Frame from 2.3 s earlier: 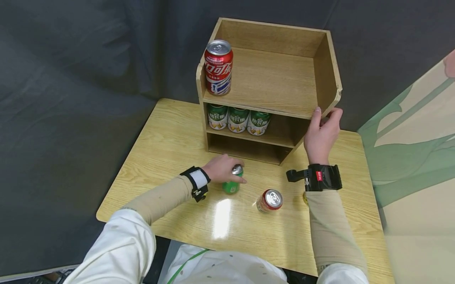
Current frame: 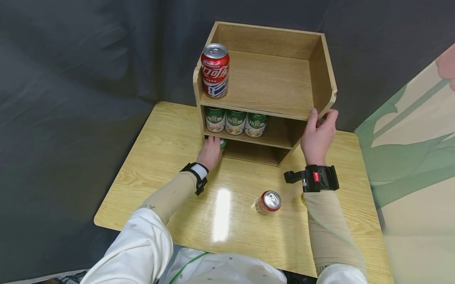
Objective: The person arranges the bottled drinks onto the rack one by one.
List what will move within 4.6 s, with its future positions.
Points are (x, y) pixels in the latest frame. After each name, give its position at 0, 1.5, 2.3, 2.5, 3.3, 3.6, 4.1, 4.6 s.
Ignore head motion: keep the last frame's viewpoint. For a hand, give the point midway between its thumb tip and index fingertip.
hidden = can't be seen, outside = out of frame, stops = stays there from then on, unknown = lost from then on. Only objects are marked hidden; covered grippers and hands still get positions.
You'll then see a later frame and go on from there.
left hand: (224, 142) (214, 128) (206, 90) stops
right hand: (322, 109) (323, 109) (322, 109) (321, 110) (308, 153) (295, 169) (273, 199) (272, 202)

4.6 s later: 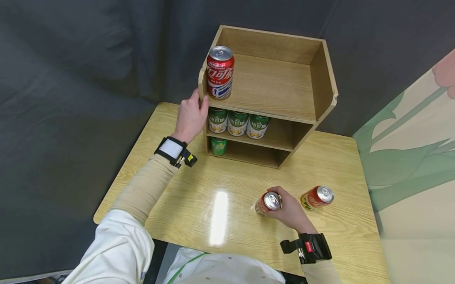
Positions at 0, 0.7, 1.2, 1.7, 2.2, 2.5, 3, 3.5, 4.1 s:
red and white Coca-Cola can: (267, 203) (266, 202) (265, 201) (264, 203) (263, 203) (262, 198) (263, 172) (267, 149) (275, 120)
right hand: (272, 203) (269, 203) (269, 202) (268, 203) (265, 205) (264, 200) (266, 173) (274, 147) (282, 118)

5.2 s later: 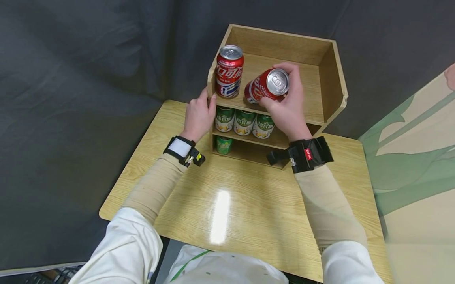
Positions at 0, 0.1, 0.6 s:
right hand: (272, 84) (271, 83) (266, 76)

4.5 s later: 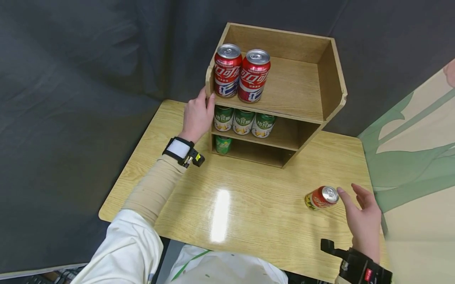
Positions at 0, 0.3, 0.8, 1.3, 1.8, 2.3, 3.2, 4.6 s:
red and yellow Coca-Cola can: (321, 198) (321, 198) (323, 198) (323, 199) (325, 199) (325, 201) (338, 185) (356, 119)
right hand: (354, 187) (341, 192) (333, 194) (332, 195) (332, 196) (332, 198) (345, 180) (352, 109)

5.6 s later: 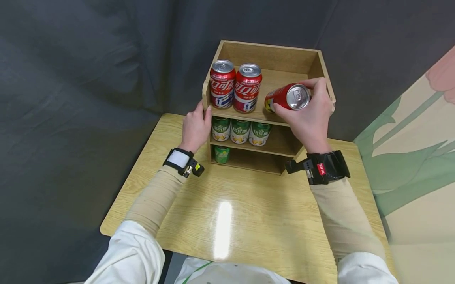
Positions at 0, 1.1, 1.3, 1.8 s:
red and yellow Coca-Cola can: (287, 99) (280, 93) (279, 93) (276, 91)
right hand: (295, 91) (284, 88) (283, 87) (281, 84)

